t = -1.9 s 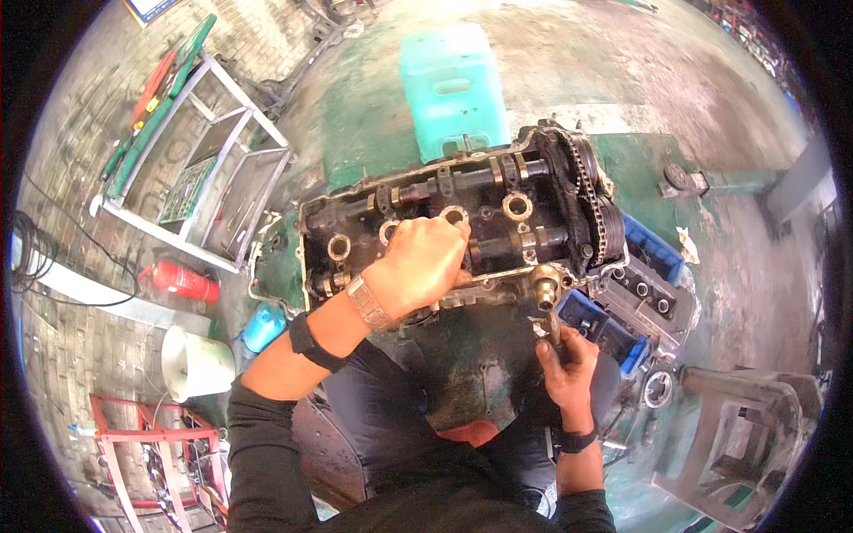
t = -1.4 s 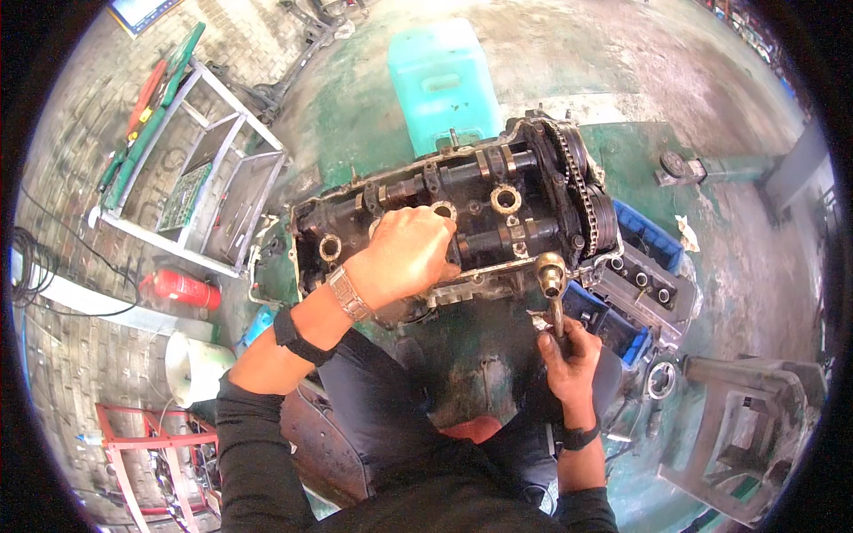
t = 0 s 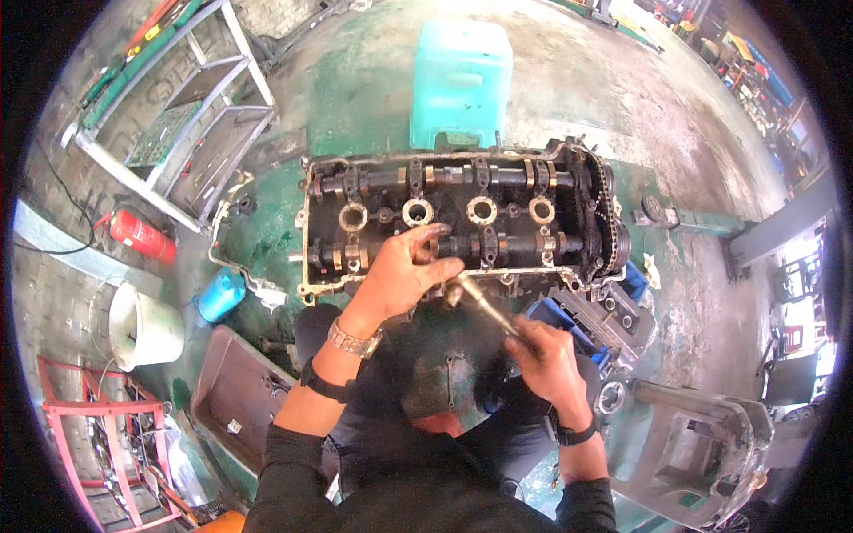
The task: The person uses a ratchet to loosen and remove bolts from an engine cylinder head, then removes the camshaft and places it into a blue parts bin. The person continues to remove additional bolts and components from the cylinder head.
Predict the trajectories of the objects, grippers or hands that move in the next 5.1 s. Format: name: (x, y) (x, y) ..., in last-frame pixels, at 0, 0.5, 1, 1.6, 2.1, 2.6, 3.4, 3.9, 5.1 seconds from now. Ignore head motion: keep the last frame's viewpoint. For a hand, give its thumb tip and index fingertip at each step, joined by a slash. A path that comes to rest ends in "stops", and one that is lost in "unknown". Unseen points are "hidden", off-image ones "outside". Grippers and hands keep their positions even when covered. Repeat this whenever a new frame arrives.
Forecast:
ratchet wrench with socket: (493, 314) (534, 243) (545, 234) (547, 277) (505, 321) (495, 304) (534, 239) (517, 243) (546, 302)
left hand: (459, 266)/(442, 235) (460, 262)/(443, 225) (460, 268)/(446, 225) (461, 266)/(446, 232) (478, 244)/(478, 231) (479, 239)/(478, 231) (392, 192)/(396, 188) (377, 196)/(378, 191) (468, 268)/(468, 227)
right hand: (513, 339)/(517, 317) (551, 278)/(552, 260) (556, 266)/(558, 252) (550, 314)/(548, 304) (506, 348)/(500, 349) (494, 337)/(487, 335) (555, 268)/(554, 247) (530, 278)/(534, 263) (532, 324)/(539, 311)

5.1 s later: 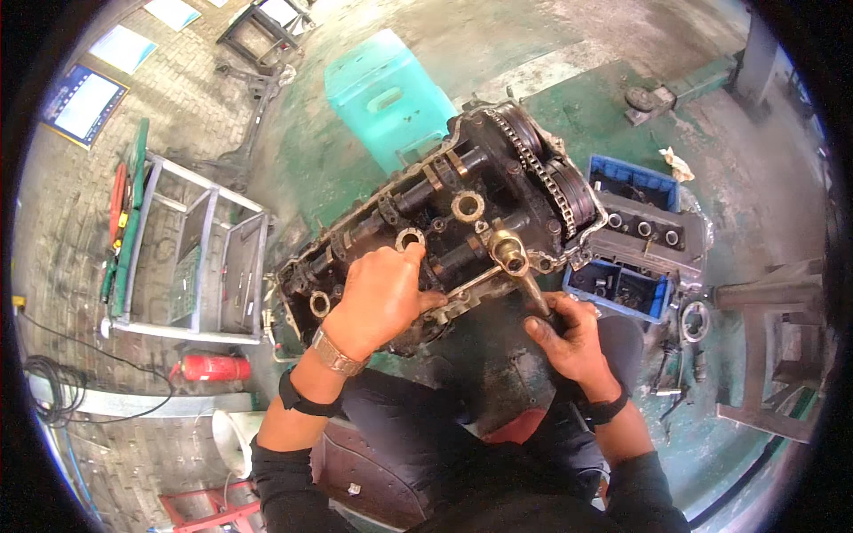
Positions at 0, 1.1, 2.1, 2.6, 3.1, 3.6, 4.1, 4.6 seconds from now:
ratchet wrench with socket: (532, 290) (514, 297) (457, 252) (470, 238) (534, 341) (537, 294) (566, 328) (645, 261)
dark camshaft bearing cap: hidden hidden (380, 303) (387, 305) (387, 303) (387, 305) (443, 403) (503, 352)
left hand: (435, 298)/(415, 260) (433, 295)/(413, 265) (409, 318)/(392, 279) (413, 321)/(397, 279) (415, 321)/(399, 275) (413, 316)/(399, 279) (435, 347)/(449, 352) (505, 323)/(504, 328)
right hand: (523, 322)/(530, 302) (519, 329)/(528, 307) (497, 272)/(479, 245) (504, 256)/(489, 232) (539, 360)/(537, 353) (524, 335)/(531, 311) (544, 370)/(555, 360) (642, 296)/(628, 279)

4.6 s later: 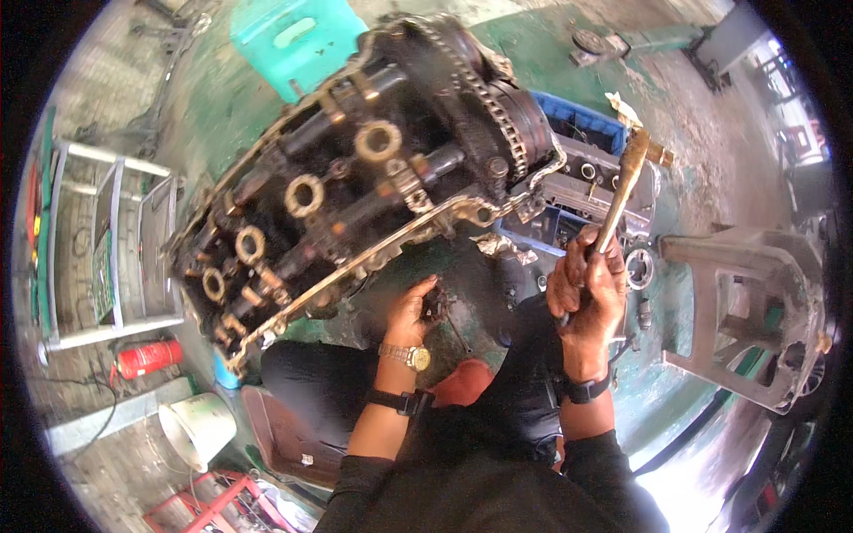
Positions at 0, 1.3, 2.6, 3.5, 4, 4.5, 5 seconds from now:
ratchet wrench with socket: (613, 216) (576, 222) (611, 227) (615, 221) (608, 224) (601, 220) (583, 204)
dark camshaft bearing cap: (433, 306) hidden hidden (449, 251) (457, 248) hidden hidden
left hand: (433, 275)/(432, 280) (522, 253)/(521, 253) (431, 263)/(429, 265) (451, 254)/(448, 260) (457, 254)/(456, 259) (462, 280)/(455, 280) (385, 309)/(371, 290)
right hand: (609, 259)/(589, 235) (568, 257)/(549, 243) (625, 247)/(595, 220) (630, 253)/(600, 230) (616, 245)/(595, 224) (607, 235)/(589, 221) (560, 233)/(545, 220)

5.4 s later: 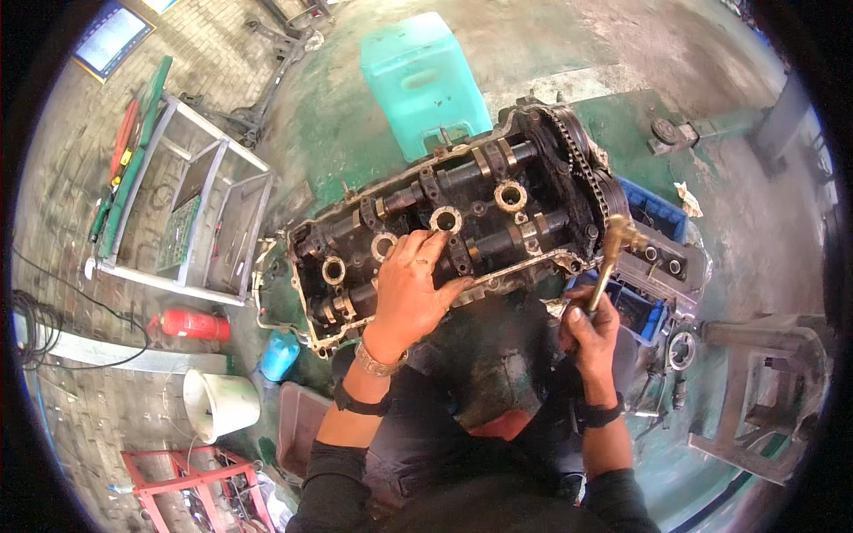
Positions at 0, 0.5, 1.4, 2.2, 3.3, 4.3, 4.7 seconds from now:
ratchet wrench with socket: (601, 280) (542, 283) (513, 239) (568, 323) (608, 326) (511, 330) (518, 365)
left hand: (465, 281)/(446, 233) (474, 279)/(453, 230) (398, 251)/(391, 249) (404, 256)/(395, 252) (405, 251)/(395, 249) (405, 256)/(395, 254) (452, 276)/(422, 243)
right hand: (570, 308)/(568, 295) (536, 328)/(533, 306) (558, 284)/(536, 249) (570, 359)/(573, 346) (561, 346)/(555, 328) (517, 357)/(516, 359) (511, 395)/(514, 387)

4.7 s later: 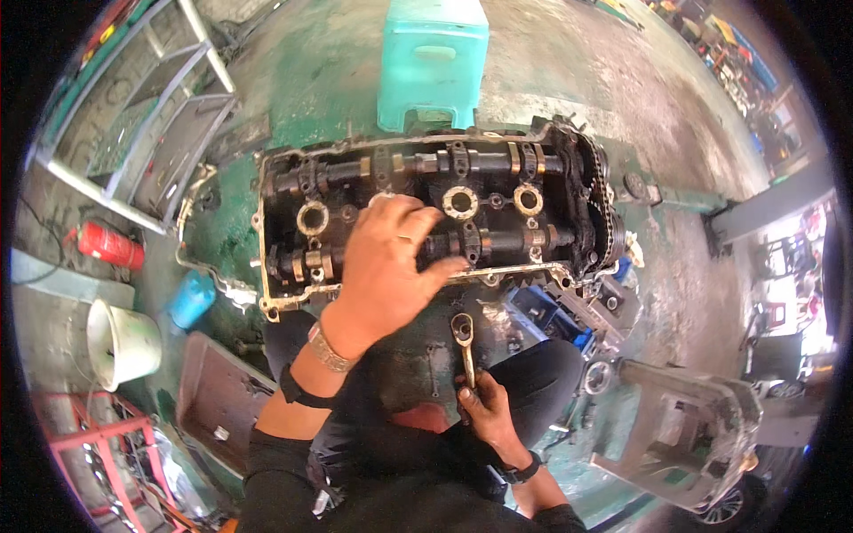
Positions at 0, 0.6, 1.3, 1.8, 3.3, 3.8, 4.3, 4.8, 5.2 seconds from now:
ratchet wrench with socket: (468, 361) (448, 366) (460, 367) (472, 352) (491, 301) (499, 271) (509, 318) (501, 324) (501, 323)
dark camshaft bearing cap: (471, 244) (471, 244) (471, 244) (471, 244) (471, 244) (471, 244) (471, 244) (459, 185) (438, 263)
left hand: (451, 260)/(429, 216) (455, 266)/(453, 216) (446, 269)/(448, 216) (374, 224)/(376, 206) (358, 225)/(363, 214) (356, 223)/(361, 212) (445, 222)/(426, 200) (458, 200)/(448, 193) (412, 276)/(437, 232)
right hand: (459, 390)/(459, 382) (443, 397)/(447, 388) (457, 393)/(459, 376) (470, 376)/(475, 355) (483, 343)/(489, 324) (491, 315)/(498, 296) (502, 348)/(502, 336) (495, 349)/(497, 338) (495, 346)/(490, 343)

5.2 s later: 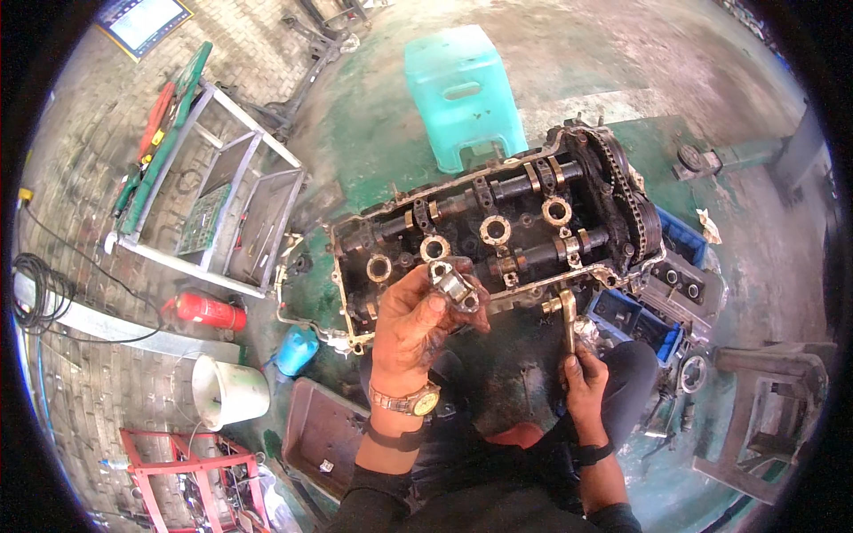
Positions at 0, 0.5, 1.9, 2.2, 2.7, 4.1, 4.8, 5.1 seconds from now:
ratchet wrench with socket: (570, 333) (567, 332) (502, 426) (503, 428) (520, 451) (602, 359) (636, 339) (634, 340)
dark camshaft bearing cap: (453, 286) (465, 328) (503, 357) (503, 365) (496, 354) (460, 263) (512, 259) (517, 267)
left hand: (436, 300)/(463, 262) (452, 355)/(466, 294) (491, 390)/(503, 333) (489, 396)/(502, 340) (470, 374)/(487, 322) (463, 280)/(454, 251) (485, 265)/(500, 240) (490, 276)/(506, 249)
right hand: (566, 356)/(563, 354) (563, 354)/(561, 350) (495, 388)/(500, 364) (494, 391)/(501, 375) (498, 400)/(511, 387) (568, 349)/(573, 338) (597, 336)/(596, 328) (596, 337)/(596, 329)

